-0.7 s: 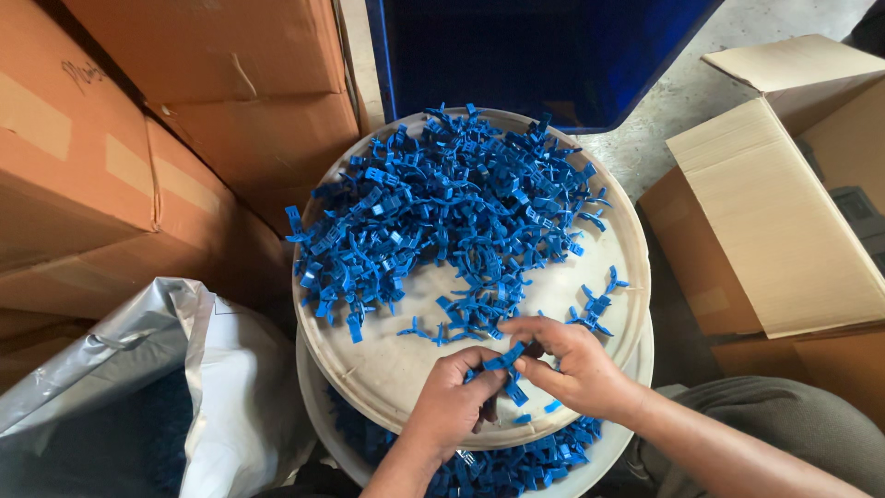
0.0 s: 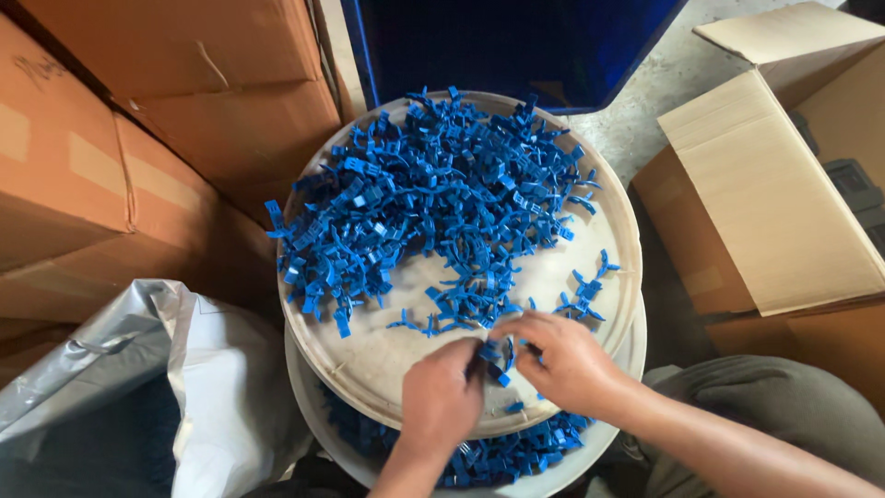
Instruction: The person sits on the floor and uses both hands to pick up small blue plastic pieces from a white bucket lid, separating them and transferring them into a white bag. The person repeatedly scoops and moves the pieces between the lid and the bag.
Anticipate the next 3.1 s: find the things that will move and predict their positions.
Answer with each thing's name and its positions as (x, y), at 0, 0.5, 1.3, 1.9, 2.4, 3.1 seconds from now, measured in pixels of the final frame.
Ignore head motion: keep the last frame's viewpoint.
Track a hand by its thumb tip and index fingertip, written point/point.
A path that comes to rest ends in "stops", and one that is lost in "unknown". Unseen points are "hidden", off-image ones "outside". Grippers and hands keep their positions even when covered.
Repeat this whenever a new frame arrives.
small blue plastic piece: hidden hidden hidden hidden (563, 346) (511, 365)
left hand: (483, 365)/(485, 352) (475, 351)/(482, 351) (479, 350)/(484, 356) (505, 368)/(494, 379) (476, 337)/(481, 350) (489, 342)/(505, 371)
right hand: (523, 349)/(503, 337) (519, 349)/(510, 342) (532, 347)/(512, 340) (535, 357)/(516, 349) (578, 331)/(557, 323) (522, 348)/(515, 319)

